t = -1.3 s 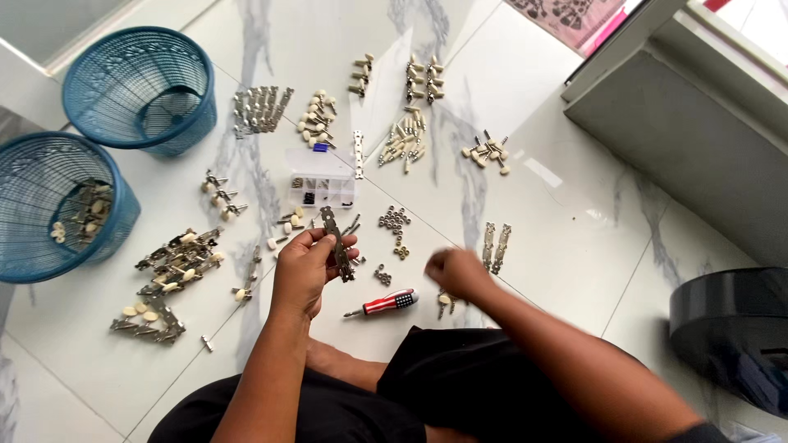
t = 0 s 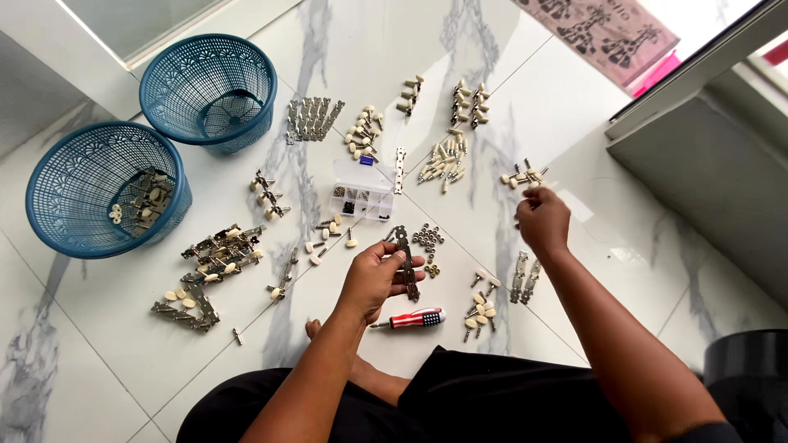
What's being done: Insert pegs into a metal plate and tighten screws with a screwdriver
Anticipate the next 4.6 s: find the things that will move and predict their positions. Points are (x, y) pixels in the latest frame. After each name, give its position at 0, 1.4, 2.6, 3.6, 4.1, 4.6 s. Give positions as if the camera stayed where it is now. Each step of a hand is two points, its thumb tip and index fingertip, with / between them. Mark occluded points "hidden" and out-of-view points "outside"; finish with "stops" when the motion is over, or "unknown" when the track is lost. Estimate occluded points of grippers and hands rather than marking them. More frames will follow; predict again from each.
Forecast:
perforated metal tuner plate: (406, 263) (415, 277) (411, 276) (429, 277) (420, 268) (418, 269)
tuning peg with cream oval knob: (532, 193) (424, 292) hidden hidden hidden (429, 290)
left hand: (403, 254)/(407, 250) (414, 259)/(418, 257) (411, 265)/(415, 264) (432, 269)/(438, 269) (419, 258)/(425, 260) (416, 260)/(422, 260)
right hand: (531, 204)/(530, 198) (431, 297)/(422, 289) (408, 320)/(408, 306) (422, 300)/(425, 304) (432, 279)/(424, 289) (421, 290)/(416, 290)

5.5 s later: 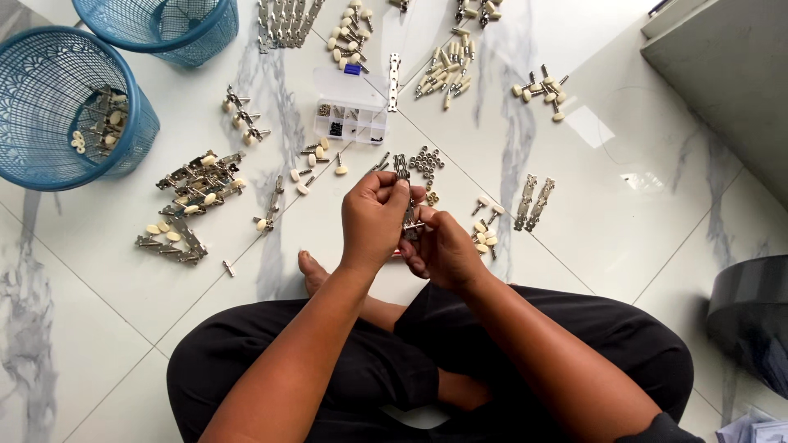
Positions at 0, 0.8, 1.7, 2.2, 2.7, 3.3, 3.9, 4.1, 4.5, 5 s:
perforated metal tuner plate: (406, 197) (416, 184) (369, 158) (362, 158) (348, 151) (307, 135) (318, 130) (348, 138) (364, 146) (392, 162)
tuning peg with cream oval knob: (417, 225) (436, 202) (388, 182) (377, 189) (367, 177) (333, 166) (344, 159) (369, 165) (384, 174) (414, 192)
cream roller post with metal tip: hidden hidden hidden hidden hidden (448, 100) (448, 100) (448, 100) (453, 99) (419, 180)
left hand: (403, 184)/(408, 187) (420, 190)/(440, 181) (369, 170)/(382, 151) (360, 168)/(364, 164) (352, 162)/(347, 158) (308, 155)/(304, 145) (312, 146)/(310, 139) (343, 151)/(342, 144) (362, 160)/(362, 153) (391, 178)/(389, 171)
right hand: (421, 221)/(410, 223) (431, 199)/(421, 224) (480, 161)/(478, 161) (440, 199)/(437, 194) (471, 176)/(470, 172) (472, 171)/(473, 167) (458, 123)/(463, 120) (448, 108)/(457, 106) (455, 111)/(458, 114) (428, 180)/(423, 172)

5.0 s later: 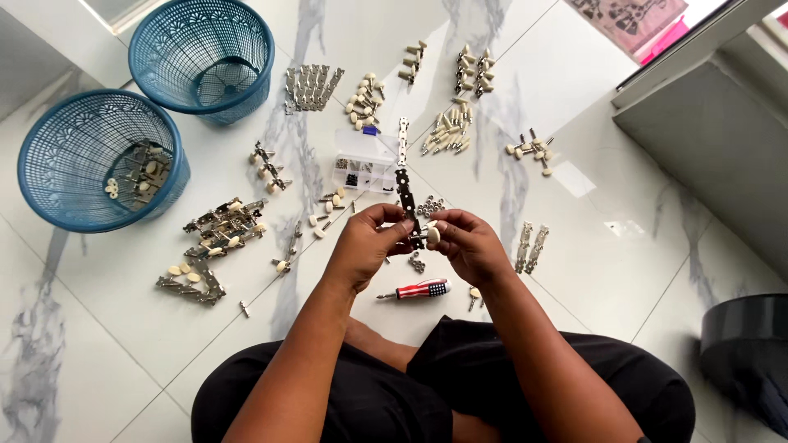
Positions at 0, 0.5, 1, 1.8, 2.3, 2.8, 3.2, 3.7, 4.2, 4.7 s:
perforated metal tuner plate: (409, 209) (409, 216) (412, 218) (406, 220) (410, 218) (411, 221) (407, 208) (399, 205) (369, 188) (392, 203)
tuning peg with cream oval knob: (427, 235) (429, 240) (428, 243) (421, 243) (418, 237) (420, 233) (423, 229) (422, 229) (395, 211) (414, 226)
cream roller post with metal tip: (430, 225) (424, 231) (424, 234) hidden hidden hidden hidden (412, 213) (387, 202) (404, 213)
left hand: (408, 222)/(406, 216) (414, 224)/(410, 223) (413, 229)/(411, 228) (406, 229)/(405, 230) (405, 224)/(408, 222) (406, 229)/(408, 228) (402, 216)/(408, 218) (402, 214)/(406, 216) (378, 202)/(375, 204) (397, 216)/(394, 215)
right hand: (438, 225)/(434, 217) (427, 229)/(424, 225) (422, 233)/(419, 231) (417, 235)/(412, 234) (425, 220)/(407, 233) (418, 238)/(405, 239) (427, 225)/(402, 223) (420, 237)/(407, 223) (468, 215)/(468, 210) (445, 220)/(447, 217)

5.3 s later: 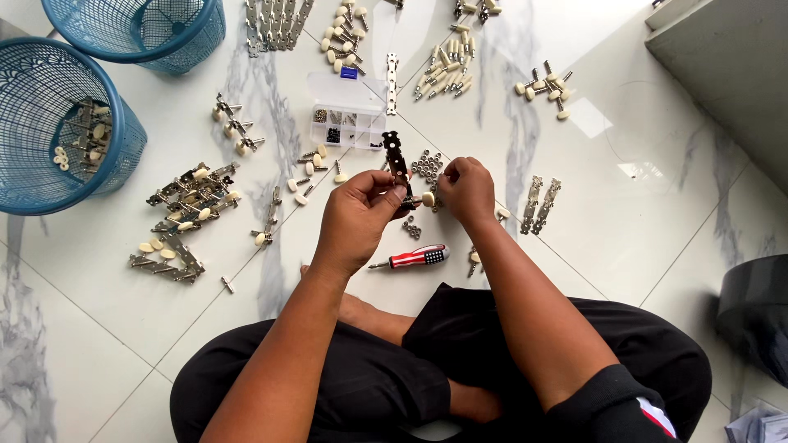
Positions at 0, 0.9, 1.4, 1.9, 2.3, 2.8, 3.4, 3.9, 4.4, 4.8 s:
perforated metal tuner plate: (399, 171) (390, 169) (394, 162) (408, 179) (411, 182) (383, 192) (402, 205) (400, 217) (399, 224) (402, 223)
cream roller post with metal tip: (402, 181) (418, 191) (411, 190) (405, 190) (400, 189) hidden hidden hidden hidden hidden
left hand: (401, 189)/(401, 184) (397, 187)/(405, 190) (407, 181)/(405, 179) (407, 190)/(402, 197) (408, 196)/(399, 175) (409, 196)/(395, 220) (413, 197)/(418, 227) (413, 194)/(412, 230) (414, 204)/(409, 235) (418, 202)/(414, 240)
right hand: (445, 178)/(448, 175) (450, 182)/(455, 172) (456, 163)/(431, 189) (426, 190)/(403, 211) (422, 191)/(408, 226) (402, 211)/(407, 251) (410, 251)/(411, 229) (396, 266)/(398, 249) (405, 267)/(400, 254) (404, 273)/(411, 254)

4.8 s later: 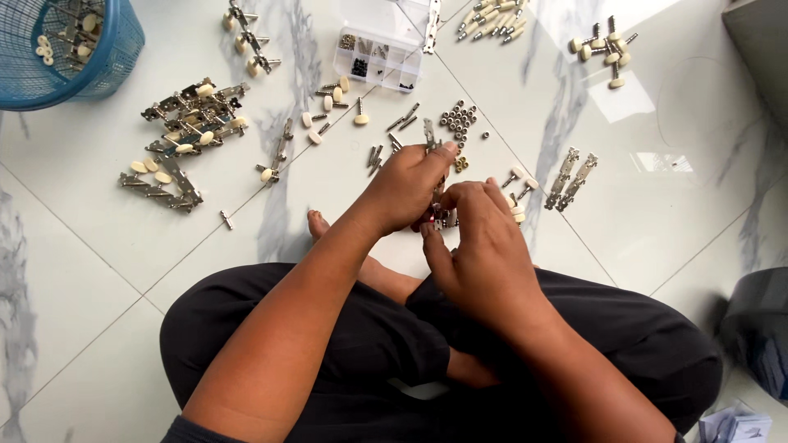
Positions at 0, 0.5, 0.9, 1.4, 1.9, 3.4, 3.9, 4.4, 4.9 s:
perforated metal tuner plate: (433, 175) (423, 167) (432, 182) (433, 171) (422, 177) (440, 171) (415, 164) (427, 181) (433, 173)
tuning peg with cream oval knob: hidden (440, 208) (433, 214) hidden hidden (458, 212) (436, 211) (448, 230) (440, 216)
left hand: (455, 153)/(443, 195) (442, 117)/(437, 176) (454, 131)/(439, 187) (442, 123)/(443, 183) (417, 128)/(430, 172) (404, 129)/(461, 170) (419, 145)/(431, 175) (424, 160)/(435, 192) (430, 144)/(456, 181)
right hand: (427, 231)/(440, 210) (439, 225)/(437, 195) (435, 224)/(432, 211) (410, 246)/(418, 202) (426, 217)/(429, 214) (440, 223)/(425, 221) (467, 210)/(462, 199) (452, 214)/(457, 202) (443, 209)/(437, 197)

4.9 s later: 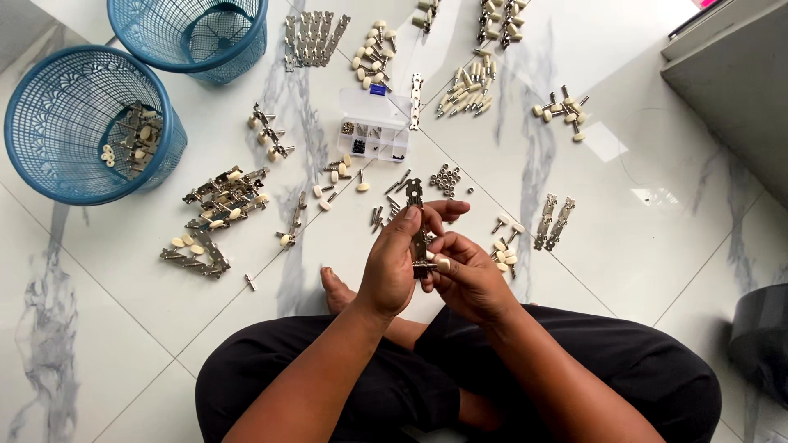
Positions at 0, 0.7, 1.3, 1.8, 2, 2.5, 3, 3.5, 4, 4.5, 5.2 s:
perforated metal tuner plate: (419, 229) (432, 218) (415, 226) (408, 217) (410, 219) (415, 216) (415, 212) (415, 208) (419, 207) stops
tuning peg with cream oval knob: (432, 263) (471, 241) (441, 249) (434, 240) (437, 239) (439, 236) hidden hidden hidden hidden hidden
small round metal gear: (469, 190) (469, 190) (469, 190) (469, 190) (469, 190) (479, 185) (426, 230) (420, 231) (424, 225) (429, 222) (432, 221)
left hand: (414, 207)/(438, 233) (438, 218)/(461, 228) (423, 223)/(421, 239) (418, 212)/(412, 226) (420, 215)/(415, 230) (423, 213)/(423, 229) (422, 210)/(423, 223) (421, 205)/(428, 217) (422, 197)/(432, 208) (421, 196)/(432, 207) (424, 206)/(429, 220)
right hand: (436, 257)/(430, 247) (460, 239)/(452, 231) (434, 242)/(429, 243) (480, 208)/(480, 204) (478, 198)/(479, 189) (479, 186)/(479, 182) (435, 236)/(434, 232) (431, 231)/(427, 237) (433, 228)/(430, 230) (437, 224)/(432, 218) (435, 222)/(436, 220)

